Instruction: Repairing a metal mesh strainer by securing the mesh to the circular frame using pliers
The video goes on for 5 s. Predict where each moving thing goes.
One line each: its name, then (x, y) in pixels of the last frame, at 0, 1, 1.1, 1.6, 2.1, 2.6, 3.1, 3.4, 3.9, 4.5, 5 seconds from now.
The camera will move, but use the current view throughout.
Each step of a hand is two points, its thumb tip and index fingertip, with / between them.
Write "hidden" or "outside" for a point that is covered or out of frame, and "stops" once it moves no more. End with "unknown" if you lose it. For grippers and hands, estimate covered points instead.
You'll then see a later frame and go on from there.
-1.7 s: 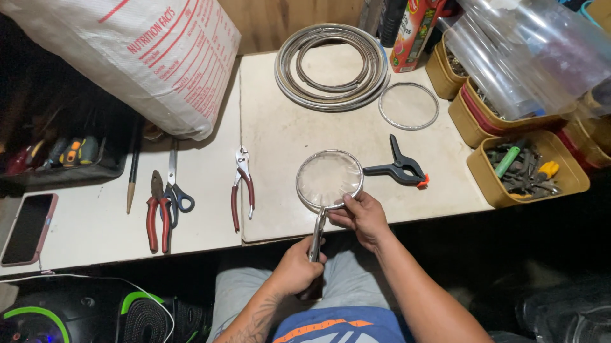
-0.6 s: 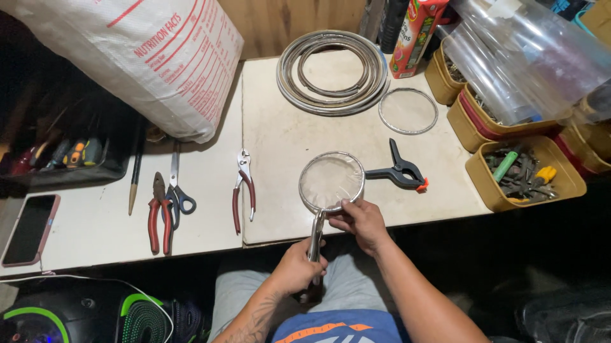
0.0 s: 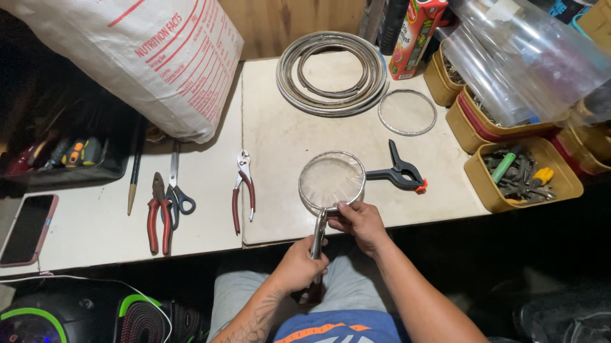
round metal-rimmed mesh strainer: (331, 182) (314, 188) (315, 188) (318, 191) (321, 186) (323, 191) (325, 195) (318, 191) (314, 196) (318, 201) (320, 203)
silver locking pliers: (317, 244) (324, 254) (327, 254) (335, 259) (348, 261) (360, 264) (364, 268) (362, 264) (351, 268) (358, 275) (356, 278)
left hand: (323, 261)/(327, 247) (336, 246)/(326, 261) (340, 242)/(329, 261) (334, 235)/(320, 267) (284, 171)/(295, 189) (297, 174)/(300, 193) (298, 177)/(300, 196) (292, 174)/(290, 196) (303, 187)/(291, 185) (304, 189)/(296, 189) (305, 189)/(296, 190)
right hand: (339, 203)/(334, 209) (316, 306)/(328, 262) (319, 299)/(326, 266) (328, 295)/(325, 275) (350, 306)/(346, 284) (367, 310)/(352, 277) (371, 311)/(354, 274) (369, 299)/(356, 269) (362, 309)/(358, 291) (368, 319)/(353, 286) (365, 318)/(357, 298)

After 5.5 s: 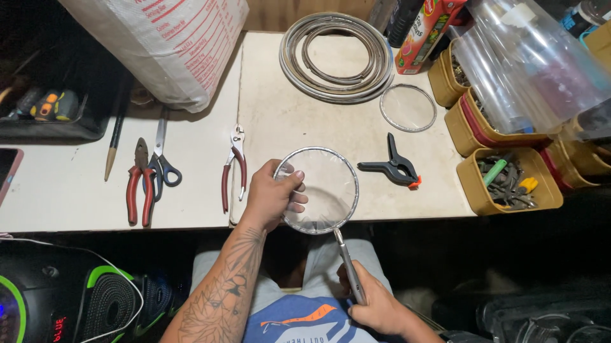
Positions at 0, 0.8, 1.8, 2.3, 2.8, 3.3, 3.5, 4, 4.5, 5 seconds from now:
left hand: (302, 173)/(293, 173) (304, 176)/(295, 175) (305, 180)/(297, 179) (307, 180)/(298, 176) (307, 182)/(302, 177) (301, 185)/(301, 194) (293, 182)/(292, 188) (300, 184)/(295, 191) (303, 187)/(296, 193) (304, 188)/(298, 193)
right hand: (357, 311)/(343, 283) (358, 309)/(349, 288) (361, 311)/(348, 283) (359, 309)/(353, 290) (363, 307)/(361, 289) (340, 303)/(335, 280) (345, 304)/(337, 277) (347, 304)/(342, 280) (345, 306)/(343, 286) (352, 307)/(350, 286)

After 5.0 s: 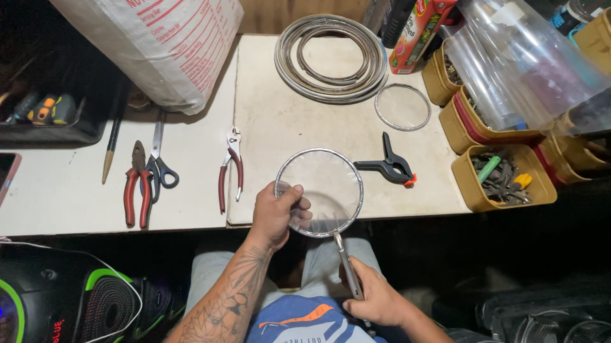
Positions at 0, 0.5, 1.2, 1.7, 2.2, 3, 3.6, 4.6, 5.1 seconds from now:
round metal-rimmed mesh strainer: (319, 192) (323, 199) (321, 199) (322, 198) (321, 196) (324, 199) (322, 199) (322, 203) (324, 206)
silver locking pliers: (350, 272) (349, 278) (354, 273) (357, 270) (355, 273) (360, 274) (364, 275) (366, 278) (364, 282)
right hand: (350, 305)/(347, 283) (349, 307)/(352, 290) (352, 301)/(353, 283) (356, 303)/(345, 275) (357, 299)/(353, 284) (358, 298)/(362, 285) (360, 304)/(354, 282) (365, 306)/(359, 286) (362, 304)/(366, 291)

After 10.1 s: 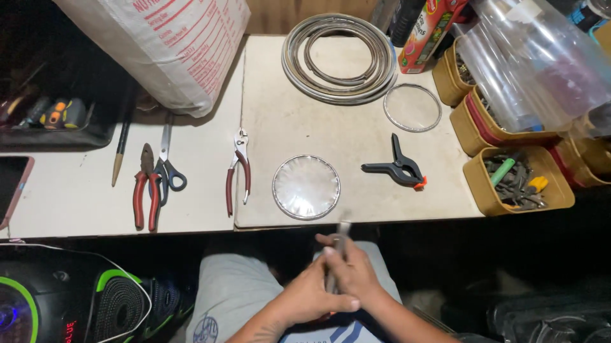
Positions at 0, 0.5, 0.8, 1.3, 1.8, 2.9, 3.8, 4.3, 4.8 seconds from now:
silver locking pliers: (336, 257) (287, 257) (284, 252) (295, 259) (298, 253) (301, 251) stops
left hand: (355, 304)/(339, 250) (302, 297)/(299, 262) (297, 286)/(299, 255) (298, 296)/(304, 260) (302, 289)/(303, 252) (305, 284)/(309, 256) (304, 278)/(309, 257) stops
right hand: (329, 249)/(321, 238) (325, 176)/(341, 171) (328, 178)/(338, 172) (329, 181)/(340, 179) (330, 180)/(340, 179) (331, 180)/(343, 178) (332, 178)/(345, 178) stops

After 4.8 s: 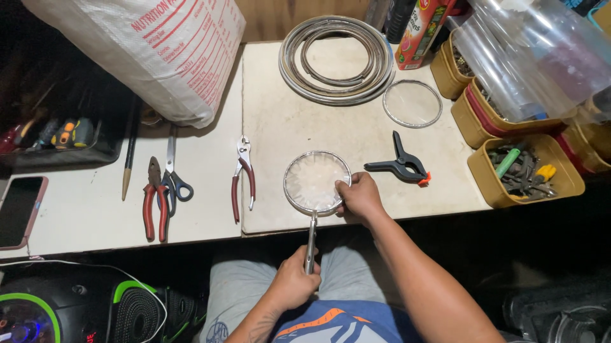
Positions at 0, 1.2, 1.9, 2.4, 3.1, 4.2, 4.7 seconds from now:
silver locking pliers: (310, 251) (319, 250) (277, 198) (264, 166) (241, 168) stops
slip-joint pliers with dark red handles: (243, 173) (243, 173) (243, 173) (229, 167) (206, 175) stops
left hand: (313, 277)/(318, 256) (320, 276)/(327, 260) (279, 217)/(269, 208) (260, 193)/(257, 173) (315, 223)/(321, 189) (320, 209)/(314, 207) (315, 216)/(313, 214)
right hand: (338, 180)/(351, 181) (338, 185)/(350, 185) (341, 191)/(358, 175) (342, 201)/(358, 177) (339, 208)/(341, 182) (327, 218)/(331, 212) (332, 216)/(340, 216)

